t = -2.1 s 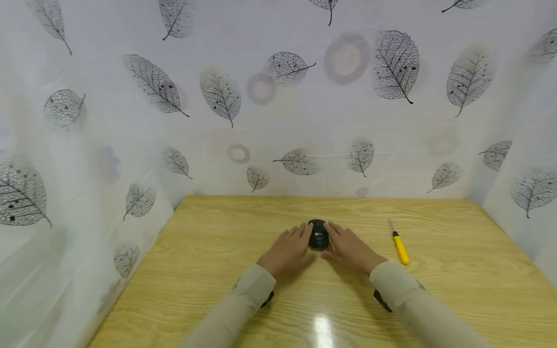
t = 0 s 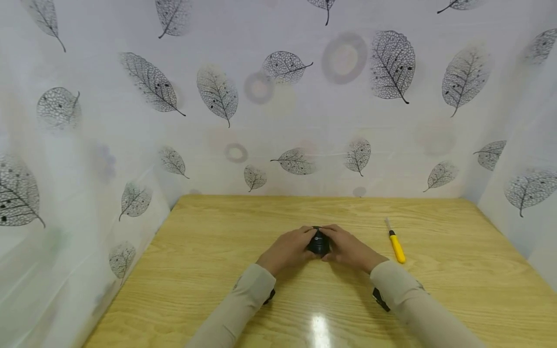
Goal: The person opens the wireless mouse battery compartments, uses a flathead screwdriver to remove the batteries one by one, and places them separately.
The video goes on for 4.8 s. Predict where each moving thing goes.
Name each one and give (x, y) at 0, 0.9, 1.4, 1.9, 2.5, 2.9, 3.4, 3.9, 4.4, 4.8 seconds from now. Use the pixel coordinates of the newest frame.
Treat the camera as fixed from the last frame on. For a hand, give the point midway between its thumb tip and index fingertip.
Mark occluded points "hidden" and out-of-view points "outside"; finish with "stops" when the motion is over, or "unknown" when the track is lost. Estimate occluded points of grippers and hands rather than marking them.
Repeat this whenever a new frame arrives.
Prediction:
left hand: (319, 244) (324, 246) (322, 248) (320, 245) (318, 240) (319, 234) (318, 229) stops
right hand: (320, 243) (319, 246) (322, 245) (324, 243) (324, 239) (322, 236) (321, 231) stops

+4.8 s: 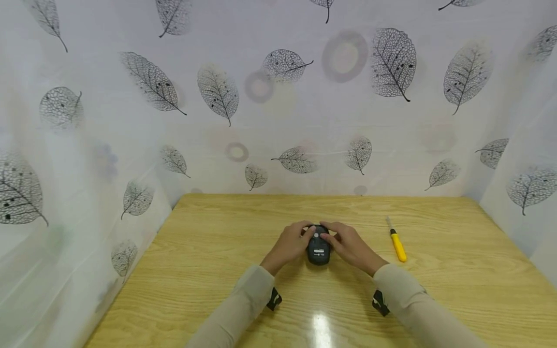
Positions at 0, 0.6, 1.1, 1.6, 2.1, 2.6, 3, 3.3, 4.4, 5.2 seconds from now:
black battery cover: (319, 228) (320, 229) (319, 229) (319, 230) (320, 229) (320, 228) (320, 228) (320, 227) (323, 222) (331, 222)
left hand: (316, 227) (316, 228) (315, 227) (314, 228) (315, 232) (317, 236) (316, 236) (316, 237) stops
right hand: (320, 231) (319, 233) (318, 232) (317, 233) (319, 233) (320, 233) (320, 232) (320, 230) (325, 224) (331, 223)

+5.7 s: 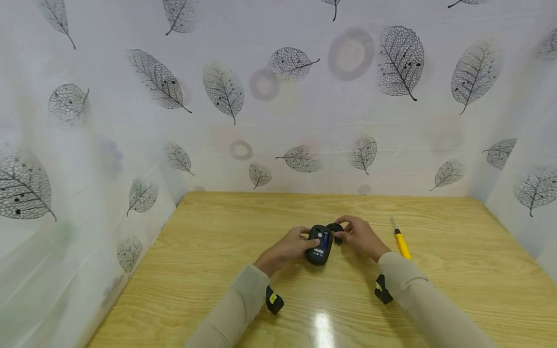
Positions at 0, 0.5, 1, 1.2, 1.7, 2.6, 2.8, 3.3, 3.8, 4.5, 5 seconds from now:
right hand: (335, 230) (334, 230) (336, 231) (336, 232) (337, 231) (356, 222) (364, 221) (386, 228) (401, 237) (402, 247) (404, 253)

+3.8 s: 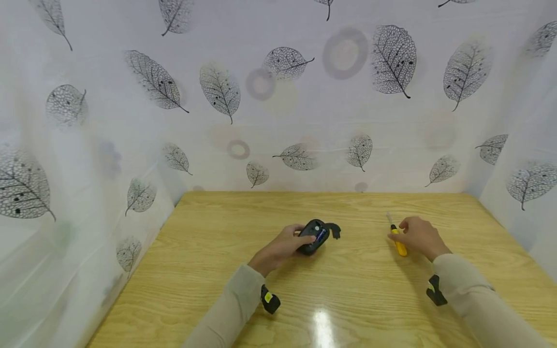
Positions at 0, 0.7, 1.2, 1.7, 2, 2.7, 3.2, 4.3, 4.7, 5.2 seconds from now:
yellow-handled screwdriver: (397, 237) (398, 236) (396, 235) (390, 232) (386, 228) (382, 227) (378, 224) (360, 220) (353, 223) (350, 225)
right hand: (397, 232) (398, 242) (400, 248) (400, 243) (397, 239) (391, 230) (387, 225) (370, 218) (362, 221) (359, 223)

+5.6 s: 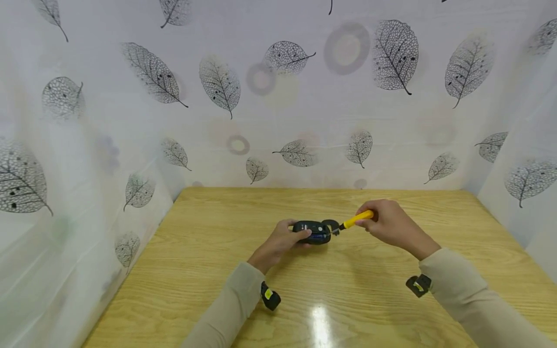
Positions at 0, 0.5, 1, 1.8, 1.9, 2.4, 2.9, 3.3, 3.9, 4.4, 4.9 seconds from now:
yellow-handled screwdriver: (349, 223) (347, 225) (352, 227) (355, 229) (356, 229) (356, 233) stops
right hand: (357, 222) (355, 225) (360, 228) (368, 230) (369, 231) (369, 236) (370, 238) stops

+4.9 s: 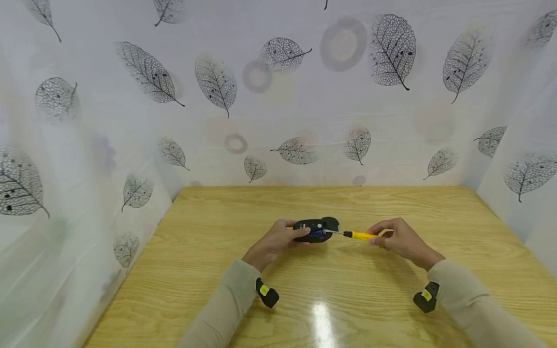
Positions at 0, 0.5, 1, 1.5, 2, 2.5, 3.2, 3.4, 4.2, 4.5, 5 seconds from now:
yellow-handled screwdriver: (355, 235) (354, 235) (355, 236) (367, 226) (381, 219) (390, 218) (395, 227) (396, 229) (395, 232) (394, 228) (394, 228)
right hand: (367, 238) (366, 239) (366, 239) (380, 231) (393, 230) (399, 234) (402, 243) (402, 246) (401, 245) (404, 240) (382, 239)

